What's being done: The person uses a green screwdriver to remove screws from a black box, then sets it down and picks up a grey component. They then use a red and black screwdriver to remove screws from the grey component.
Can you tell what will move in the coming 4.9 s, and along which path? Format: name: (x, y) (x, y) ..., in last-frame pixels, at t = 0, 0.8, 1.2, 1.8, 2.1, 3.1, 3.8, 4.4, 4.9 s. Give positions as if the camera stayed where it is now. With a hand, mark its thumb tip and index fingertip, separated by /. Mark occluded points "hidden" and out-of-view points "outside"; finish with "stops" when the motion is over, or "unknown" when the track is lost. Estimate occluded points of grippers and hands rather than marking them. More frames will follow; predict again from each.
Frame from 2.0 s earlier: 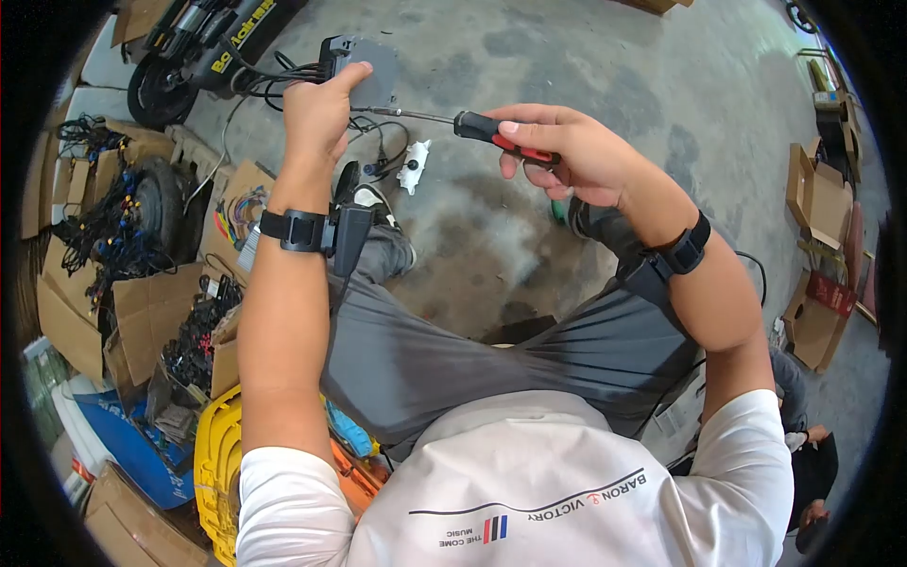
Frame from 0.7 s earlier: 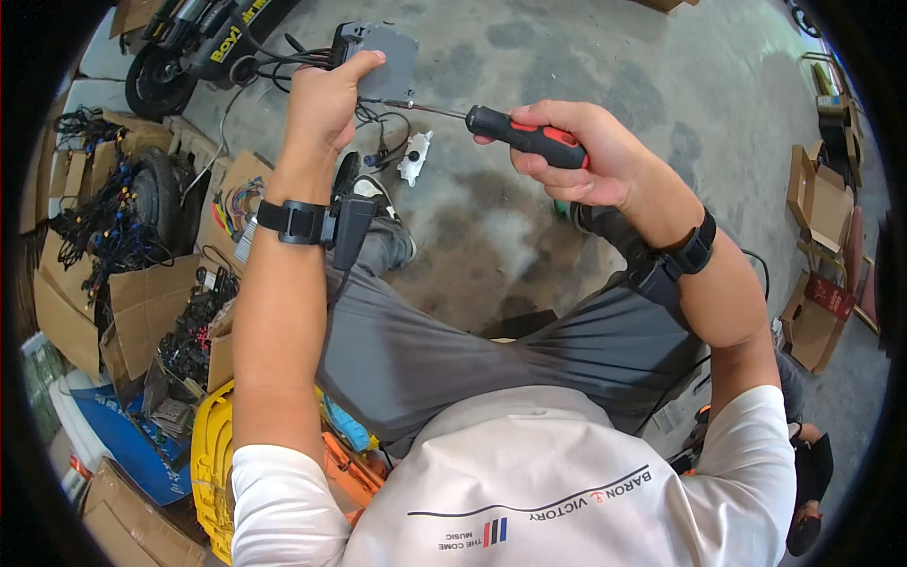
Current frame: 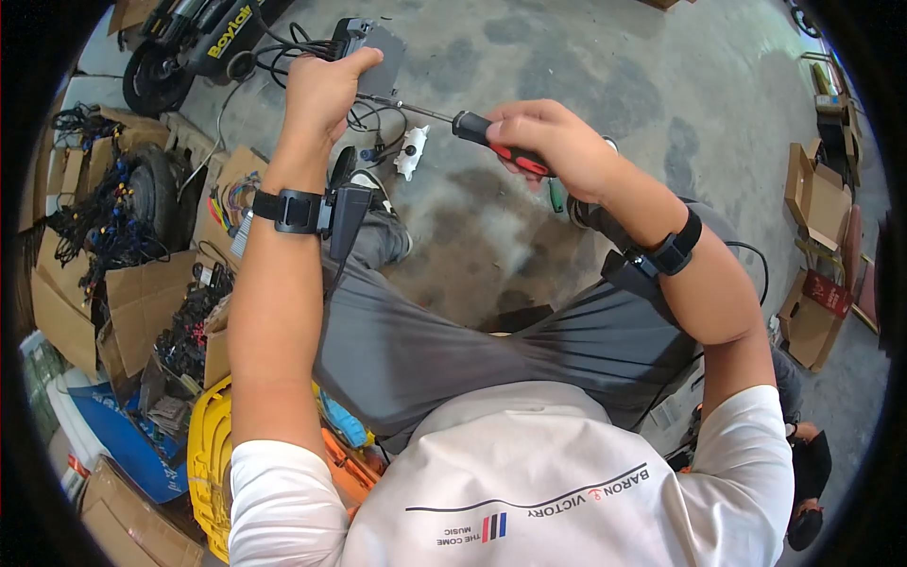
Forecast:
grey component with black cables: (371, 60) (367, 53) (362, 51) (353, 53) (350, 50) (360, 50) (351, 50) (356, 52) (363, 50)
red and black screwdriver: (473, 128) (469, 113) (474, 103) (461, 111) (461, 98) (467, 98) (464, 90) (470, 82) (475, 84)
left hand: (381, 53)/(372, 54) (372, 47)/(363, 52) (360, 41)/(355, 44) (346, 37)/(342, 41) (346, 38)/(339, 43) (361, 41)/(353, 43) (351, 39)/(343, 46) (358, 40)/(351, 41) (363, 36)/(360, 41)
right hand: (495, 138)/(490, 137) (505, 135)/(487, 104) (524, 92)/(487, 96) (493, 139)/(468, 98) (510, 109)/(482, 91) (495, 111)/(498, 87) (494, 108)/(526, 103) (507, 87)/(519, 72) (505, 88)/(513, 66)

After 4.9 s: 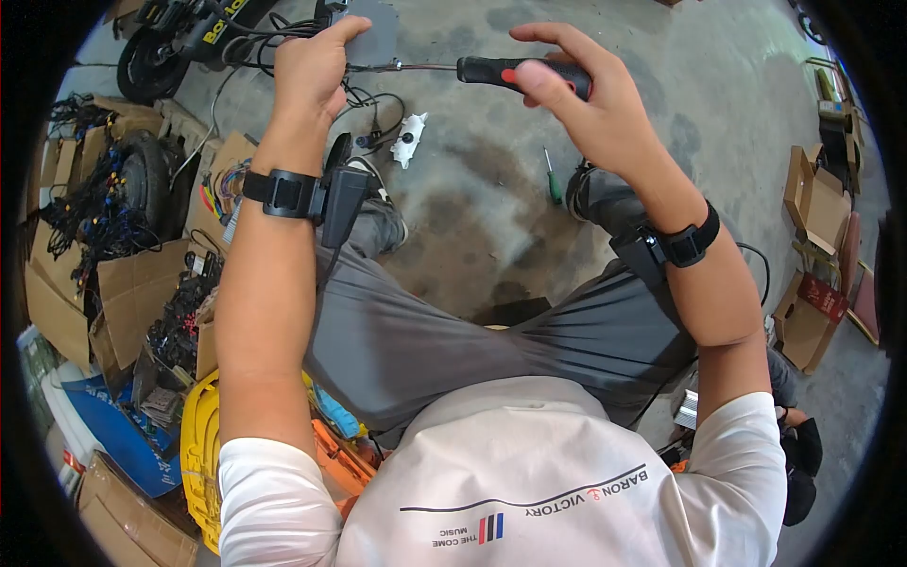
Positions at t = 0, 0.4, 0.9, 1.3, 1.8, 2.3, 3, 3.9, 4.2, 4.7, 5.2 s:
grey component with black cables: (363, 33) (358, 34) (362, 34) (360, 33) (353, 30) (361, 30) (366, 29) (394, 42) (392, 33) stops
red and black screwdriver: (482, 69) (478, 68) (485, 63) (483, 65) (481, 63) (486, 56) (496, 54) (722, 216) (684, 326) (663, 425) (665, 436)
left hand: (364, 18)/(360, 23) (359, 22)/(353, 24) (365, 23)/(358, 22) (363, 21)/(357, 22) (354, 18)/(349, 21) (361, 19)/(354, 19) (367, 17)/(363, 17) (375, 16)/(372, 13) (376, 20)/(377, 19) (384, 19)/(383, 22) (390, 21)/(389, 25)
right hand: (515, 75)/(522, 53) (513, 92)/(524, 63) (524, 64)/(535, 38) (521, 79)/(529, 41) (521, 72)/(534, 30) (541, 76)/(553, 5) (529, 71)/outside (729, 408)/(752, 409) (779, 437)/(747, 433) (811, 448)/(780, 447) (801, 462)/(778, 460)

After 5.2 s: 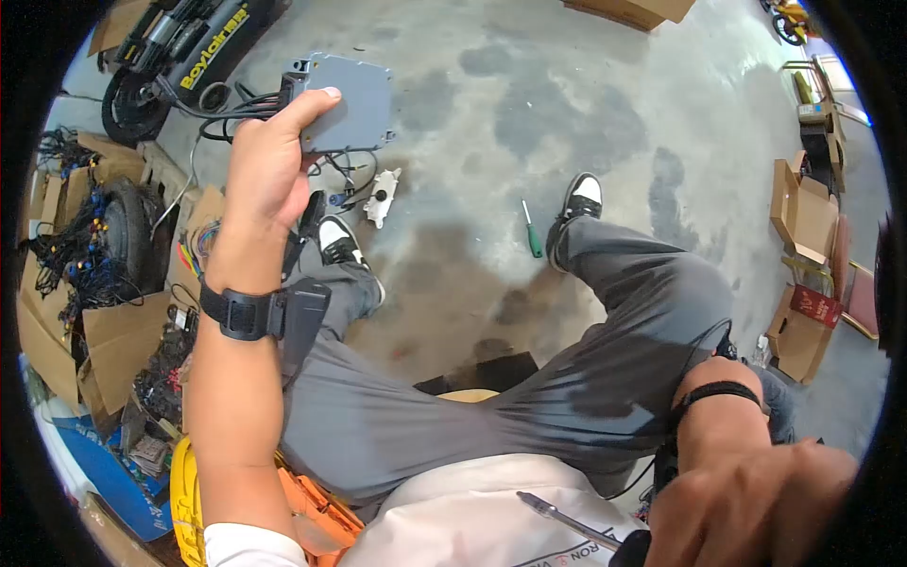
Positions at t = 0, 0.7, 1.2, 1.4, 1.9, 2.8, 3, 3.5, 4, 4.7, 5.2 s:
grey component with black cables: (343, 102) (314, 106) (314, 109) (316, 110) (320, 110) (341, 105) (340, 105) (345, 103) stops
red and black screwdriver: (624, 549) hidden hidden hidden hidden (710, 493) (746, 342) (587, 202) (588, 201) (596, 130) (593, 131)
left hand: (334, 90)/(337, 92) (285, 99)/(296, 93) (288, 98)/(297, 100) (291, 100)/(300, 103) (299, 99)/(306, 100) (341, 97)/(339, 96) (333, 98)/(331, 89) (335, 95)/(336, 85) (341, 94)/(340, 81) stops
right hand: outside/(741, 565) (575, 566)/(583, 561) (517, 530)/(525, 533) (528, 533)/(535, 536) (556, 552)/(560, 556) unknown

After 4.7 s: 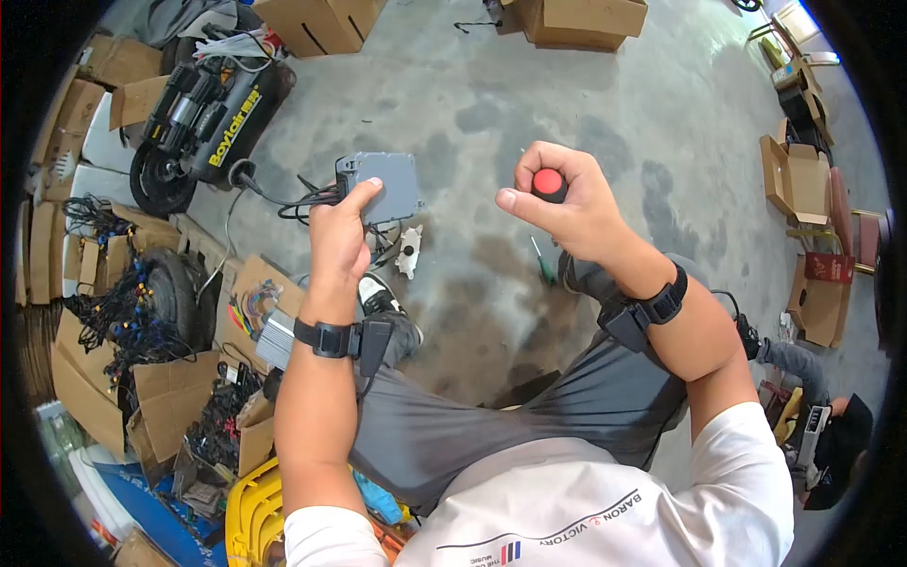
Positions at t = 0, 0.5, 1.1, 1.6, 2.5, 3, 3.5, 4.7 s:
grey component with black cables: (380, 187) (383, 186) (375, 185) (375, 183) (379, 183) (361, 187) (357, 217) (380, 226)
red and black screwdriver: (548, 187) (547, 188) (514, 176) (495, 167) (485, 172) (475, 185) (478, 222) (482, 237)
left hand: (374, 182)/(371, 170) (379, 179)/(374, 169) (369, 179)/(367, 172) (367, 176)/(367, 171) (372, 174)/(372, 172) (357, 184)/(350, 175) (355, 214)/(346, 206) (383, 215)/(378, 210)
right hand: (502, 197)/(526, 197) (502, 197)/(524, 196) (504, 195)/(508, 156) (525, 149)/(526, 124) (515, 156)/(513, 133) (497, 174)/(511, 163) (503, 211)/(500, 201) (500, 231)/(507, 194)

